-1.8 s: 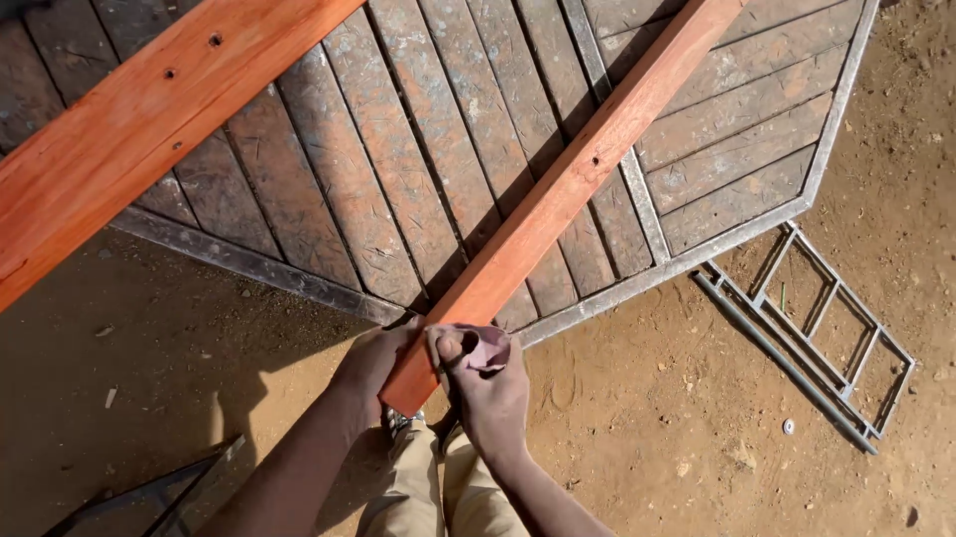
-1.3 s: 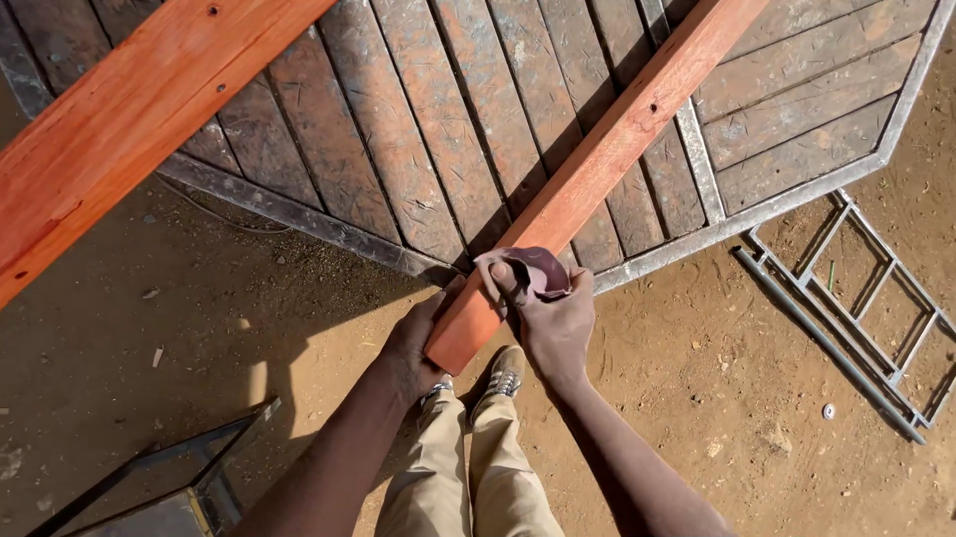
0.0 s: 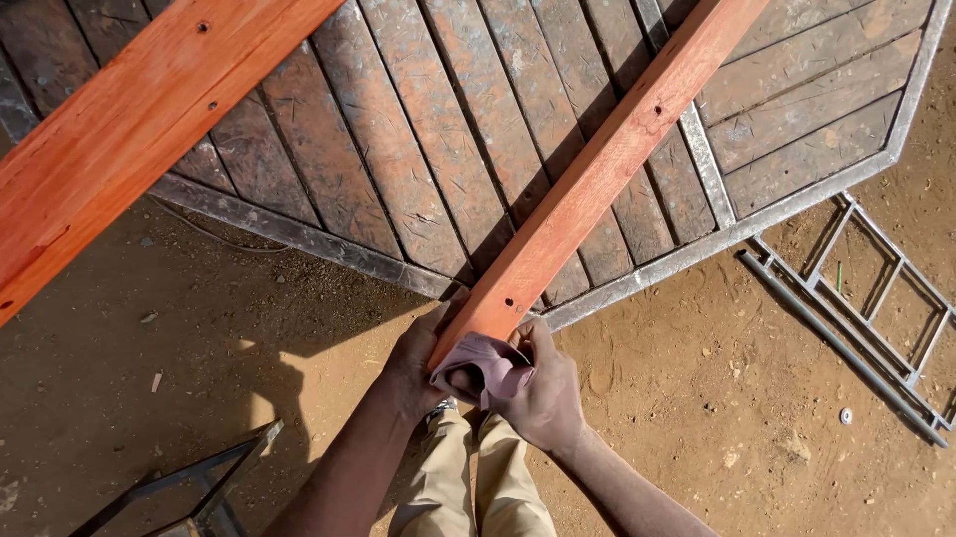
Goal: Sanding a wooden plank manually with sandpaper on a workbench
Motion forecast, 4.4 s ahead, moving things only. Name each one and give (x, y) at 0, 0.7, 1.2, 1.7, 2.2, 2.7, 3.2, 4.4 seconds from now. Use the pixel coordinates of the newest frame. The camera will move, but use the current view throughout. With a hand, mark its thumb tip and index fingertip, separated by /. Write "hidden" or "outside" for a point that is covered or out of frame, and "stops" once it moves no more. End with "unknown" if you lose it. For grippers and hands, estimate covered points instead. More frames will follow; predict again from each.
narrow orange wooden plank: (609, 161) (648, 129) (668, 91) (673, 73) (677, 57) outside outside outside
folded sandpaper sheet: (481, 368) (559, 263) (654, 135) outside (768, 99) (729, 86) (732, 82) (574, 138)
left hand: (468, 292)/(488, 322) (445, 310)/(458, 302) (471, 308)/(485, 310) unknown
right hand: (533, 379)/(512, 331) (530, 274)/(548, 253) (652, 123)/(646, 145) outside (778, 110)/(730, 109) (739, 76)/(794, 110) (750, 71)/(729, 78) (572, 182)/(539, 144)

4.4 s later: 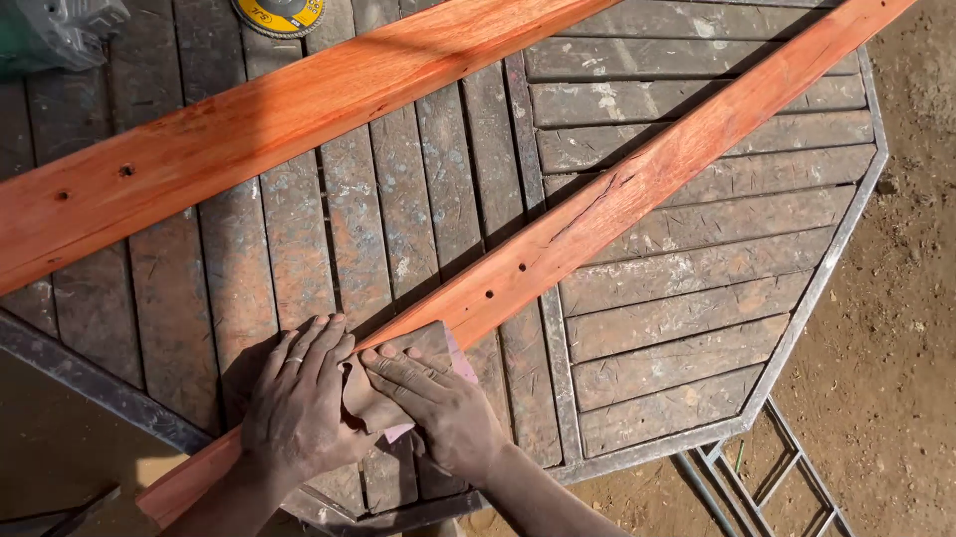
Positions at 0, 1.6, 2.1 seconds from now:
narrow orange wooden plank: (560, 243) (472, 303) (485, 287)
folded sandpaper sheet: (406, 376) (197, 509) (321, 426)
left hand: (388, 407)/(352, 336) (198, 445)/(205, 457) (152, 410)/(178, 420)
right hand: (388, 424)/(368, 376) outside/(205, 479) (306, 494)/(309, 422)

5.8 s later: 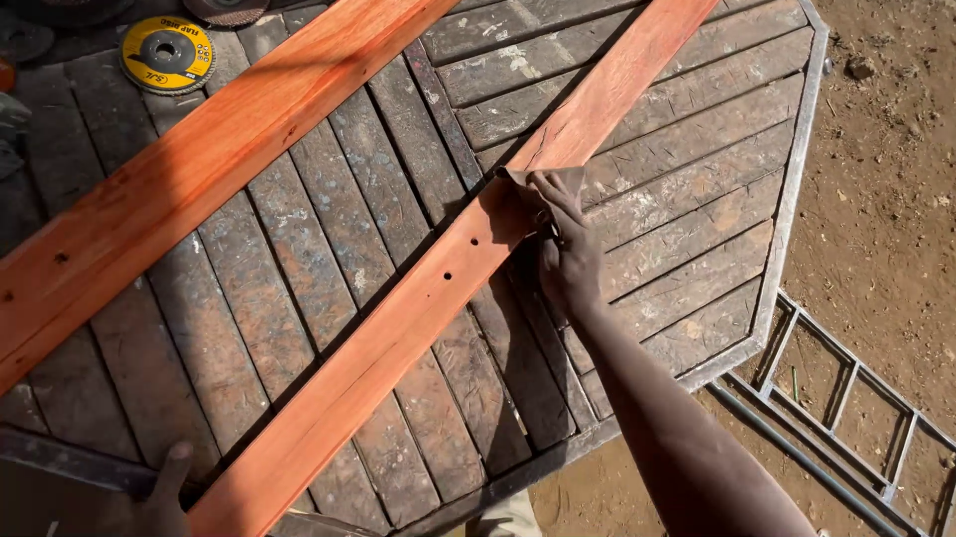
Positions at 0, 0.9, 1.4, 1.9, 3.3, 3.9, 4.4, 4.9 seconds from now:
narrow orange wooden plank: (463, 257) (441, 272) (490, 225) (532, 190) (584, 136) (610, 93) (588, 104) (589, 129)
folded sandpaper sheet: (541, 191) (409, 297) (303, 501) (653, 263) outside (539, 170) (525, 213) (501, 203)
left hand: (190, 437)/(164, 462) outside/(224, 495) (168, 502)/(192, 523) (306, 414)/(290, 401) (515, 256)/(456, 215) (511, 193)/(444, 163) (510, 183)/(441, 150) (505, 193)/(423, 137)
right hand: (528, 246)/(511, 201) (411, 348)/(392, 294) (329, 479)/(358, 532) (661, 305)/(651, 266) (691, 42)/outside (559, 173)/(541, 145) (553, 234)/(529, 201) (519, 227)/(493, 183)

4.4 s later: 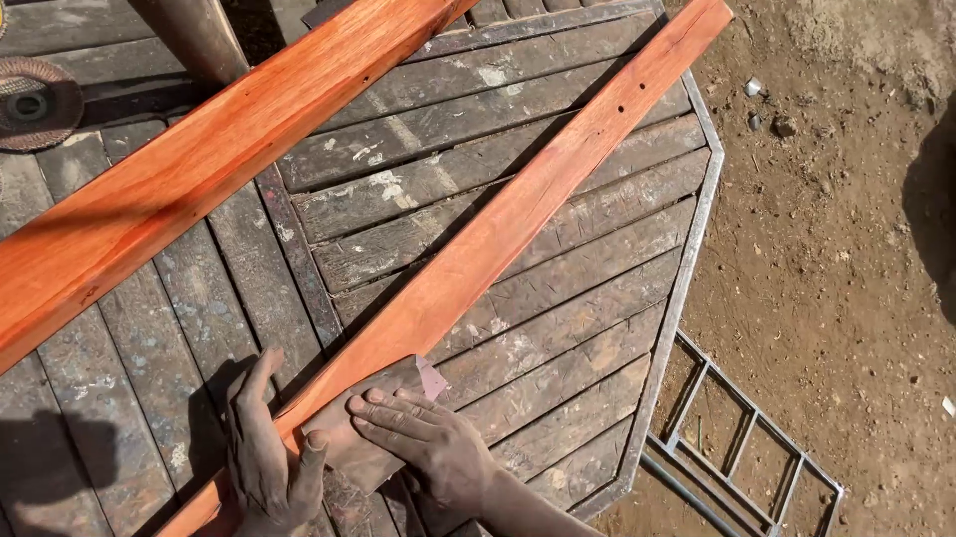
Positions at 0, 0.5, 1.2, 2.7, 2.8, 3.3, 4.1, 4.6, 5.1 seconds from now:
narrow orange wooden plank: (471, 265) (467, 296) (490, 255) (359, 305) (359, 305) (359, 305) (359, 305) (443, 263) (486, 264)
folded sandpaper sheet: (373, 418) (354, 396) (627, 133) (742, 297) (786, 327) outside (859, 359) (774, 78) (610, 123)
left hand: (319, 447)/(271, 364) (300, 479)/(230, 378) (325, 302)/(298, 268) (693, 325)/(621, 317) (721, 353)/(682, 336) outside/(870, 477) (746, 463)/(689, 446) (525, 284)/(498, 224) (536, 249)/(502, 170)
right hand: (401, 445)/(382, 400) (374, 420)/(345, 377) (605, 185)/(599, 148) (842, 374)/(781, 356) (949, 394)/(854, 355) (928, 530)/(913, 512) (899, 363)/(855, 345) (785, 86)/(776, 92) (658, 119)/(629, 95)

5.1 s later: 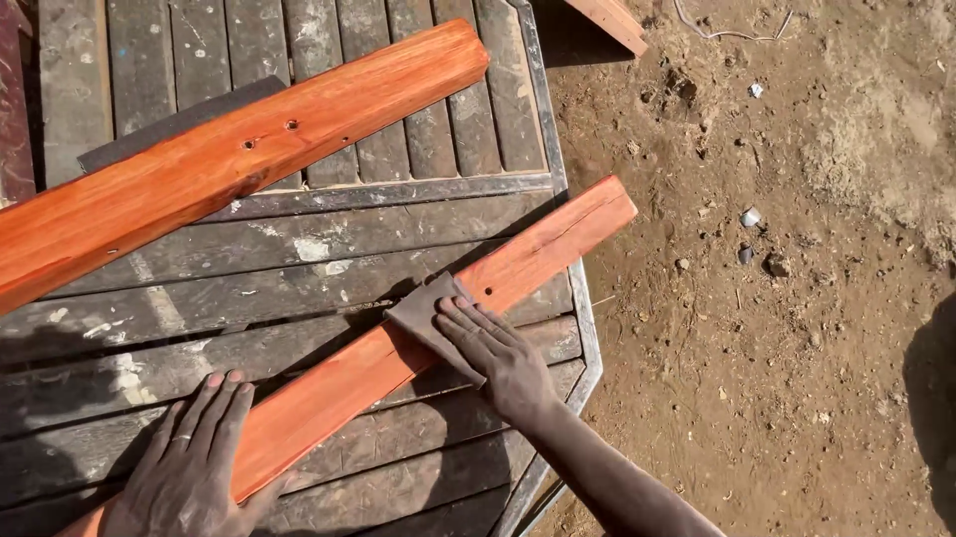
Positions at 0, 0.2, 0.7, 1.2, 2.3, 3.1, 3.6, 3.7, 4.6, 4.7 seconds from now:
narrow orange wooden plank: (358, 376) (387, 360) (390, 349) (413, 335) (407, 345) (356, 383) (371, 377) (373, 375) (328, 380) (321, 378)
folded sandpaper sheet: (436, 321) (592, 202) (505, 257) (556, 236) (586, 192) (373, 320) (478, 248) (440, 279) (399, 457) (445, 424)
left hand: (285, 472)/(249, 379) (277, 475)/(242, 389) (284, 480)/(239, 385) (228, 431)/(238, 385) (251, 450)/(237, 383) (268, 464)/(233, 392) (287, 469)/(233, 389) (290, 467)/(236, 389) (280, 479)/(226, 393) (294, 481)/(243, 401)
right hand: (500, 324)/(466, 293) (584, 267)/(574, 220) (540, 303)/(513, 258) (604, 291)/(568, 248) (609, 230)/(599, 202) (407, 349)/(386, 306) (487, 318)/(471, 257) (431, 354)/(406, 300) (413, 462)/(413, 440) (461, 445)/(453, 430)

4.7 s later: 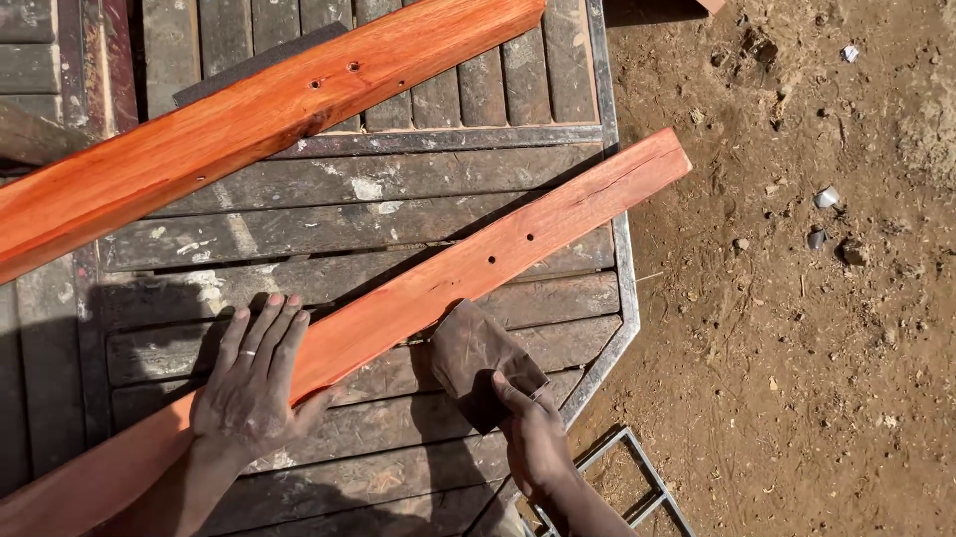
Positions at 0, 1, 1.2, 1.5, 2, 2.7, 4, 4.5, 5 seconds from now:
narrow orange wooden plank: (366, 328) (494, 248) (504, 249) (513, 247) (519, 242) (511, 245) (504, 241) (510, 245) (507, 248)
folded sandpaper sheet: (481, 362) (592, 228) (656, 193) (667, 191) (610, 232) (634, 190) (637, 110) (640, 106) (657, 102)
left hand: (343, 396)/(304, 319) (507, 281)/(464, 225) (511, 288)/(469, 234) stops
right hand: (494, 381)/(488, 370) (598, 202)/(620, 224) (646, 174)/(652, 212) (649, 180)/(652, 203) (621, 186)/(650, 217) (624, 155)/(665, 189) (660, 101)/(653, 105) (654, 94)/(657, 97) (659, 116)/(662, 102)

